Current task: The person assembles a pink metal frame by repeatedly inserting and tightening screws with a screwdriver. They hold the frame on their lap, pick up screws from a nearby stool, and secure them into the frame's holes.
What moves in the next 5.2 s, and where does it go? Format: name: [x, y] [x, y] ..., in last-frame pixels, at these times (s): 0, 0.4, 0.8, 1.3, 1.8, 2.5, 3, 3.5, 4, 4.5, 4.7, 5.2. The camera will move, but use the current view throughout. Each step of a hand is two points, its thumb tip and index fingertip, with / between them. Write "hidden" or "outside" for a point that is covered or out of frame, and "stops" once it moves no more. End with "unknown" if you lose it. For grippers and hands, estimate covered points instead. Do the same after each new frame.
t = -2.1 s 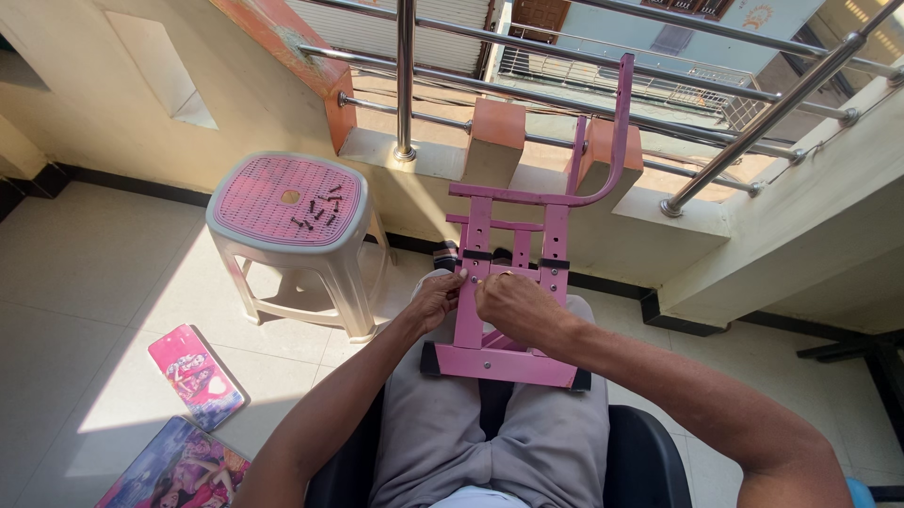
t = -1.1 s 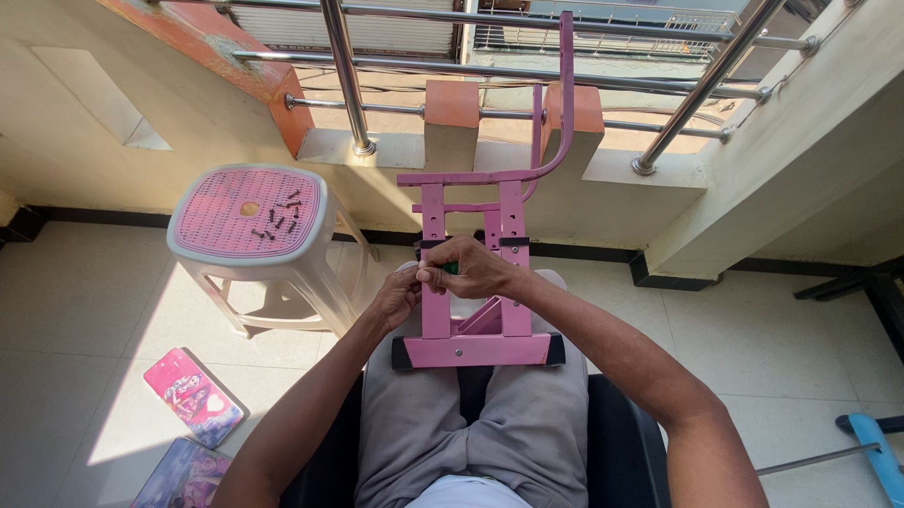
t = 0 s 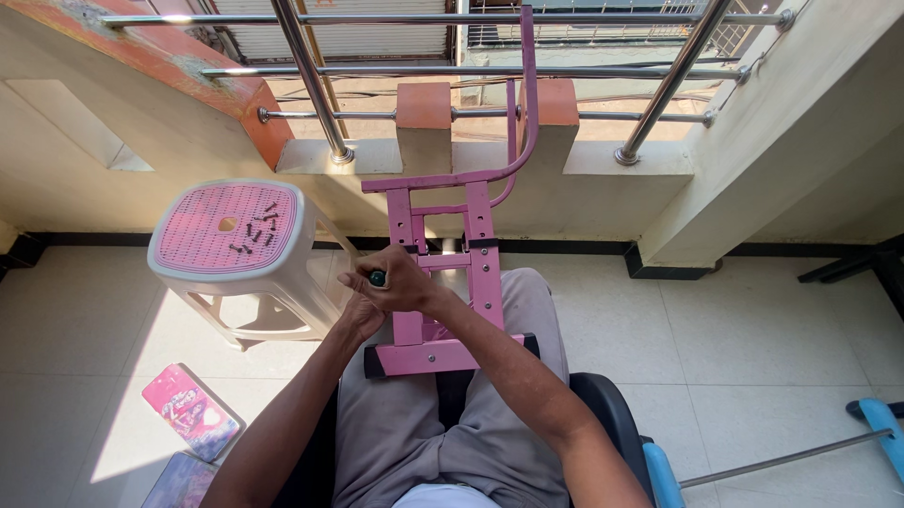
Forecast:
green-handled screwdriver: [377, 278] [385, 270] [385, 282] [379, 278] hidden hidden hidden hidden [367, 299] hidden hidden hidden
right hand: [344, 280]/[381, 285] [350, 262]/[382, 283] [361, 254]/[379, 283] [345, 271]/[375, 290] [380, 265]/[386, 293] [375, 252]/[392, 280] [331, 290]/[359, 302] [360, 266]/[375, 291] [335, 299]/[365, 302] [355, 268]/[366, 294] [346, 278]/[361, 299] [341, 277]/[356, 297]

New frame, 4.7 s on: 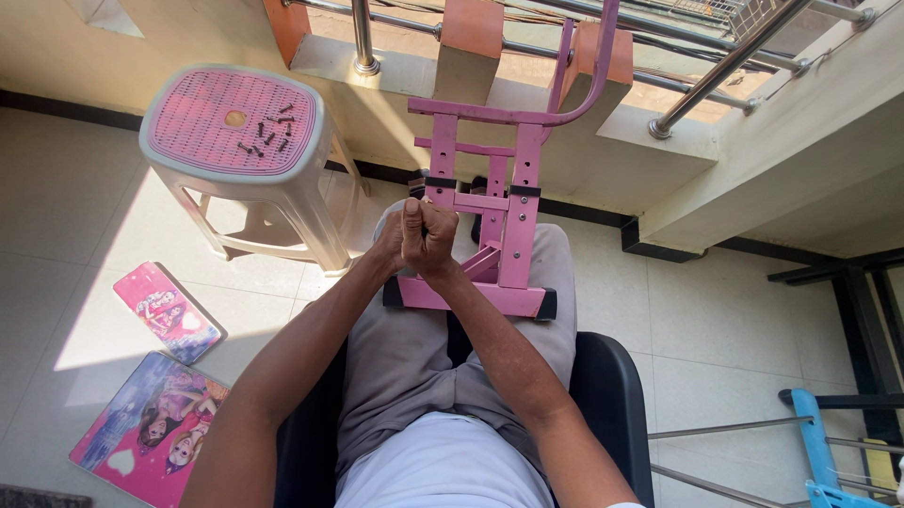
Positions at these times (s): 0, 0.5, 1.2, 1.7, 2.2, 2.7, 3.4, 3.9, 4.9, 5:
green-handled screwdriver: hidden hidden hidden hidden [433, 216] [426, 227] [453, 208] [451, 226] [457, 214] [458, 209]
left hand: [417, 200]/[429, 214] [415, 201]/[430, 222] [419, 198]/[427, 207] [423, 206]/[429, 211] [423, 210]/[427, 209] [423, 208]/[436, 211] [432, 212]/[442, 205] stops
right hand: [409, 200]/[414, 226] [404, 198]/[409, 223] [466, 175]/[449, 207] [441, 188]/[443, 219] [409, 222]/[424, 224] [410, 244]/[407, 228] [428, 206]/[442, 199] [458, 233]/[435, 221] [436, 219]/[451, 191] [440, 215]/[452, 189]

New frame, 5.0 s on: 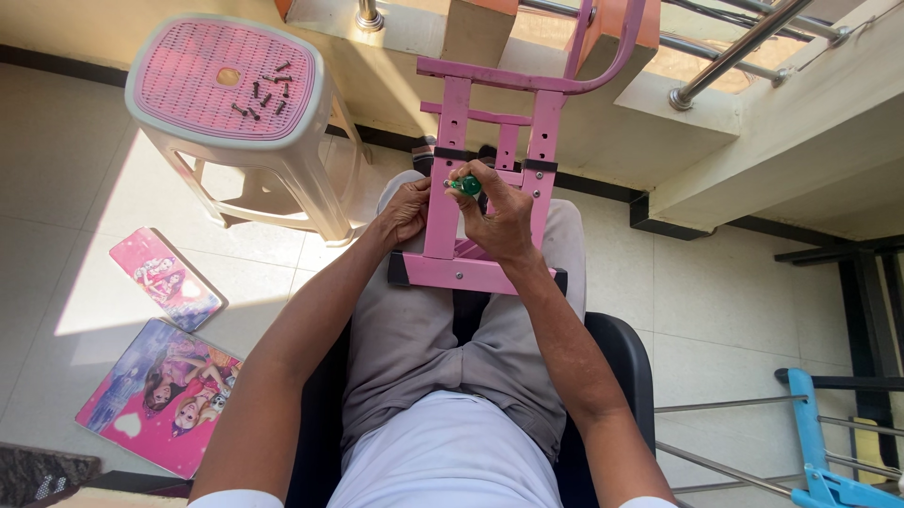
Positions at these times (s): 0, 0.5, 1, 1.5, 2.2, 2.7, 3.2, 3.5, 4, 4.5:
green-handled screwdriver: [466, 185] [567, 215] [562, 229] [562, 250] [559, 281] [553, 290] [547, 293] stops
small metal screw: [239, 109] [239, 106] [240, 104] [221, 107] [367, 174] [588, 275] [577, 278] [565, 278] [555, 276] [545, 273]
left hand: [439, 184]/[449, 180] [249, 112]/[246, 99] [232, 118]/[233, 112] [213, 119]/[214, 112] [503, 270]/[523, 257] [506, 266]/[517, 253] stops
right hand: [446, 191]/[460, 163] [580, 193]/[578, 186] [551, 210]/[547, 219] [540, 230]/[535, 232] [524, 266]/[527, 259] [520, 266]/[523, 258] [519, 269]/[516, 258] [525, 270]/[519, 258] [524, 268]/[514, 257] [515, 272]/[518, 257]

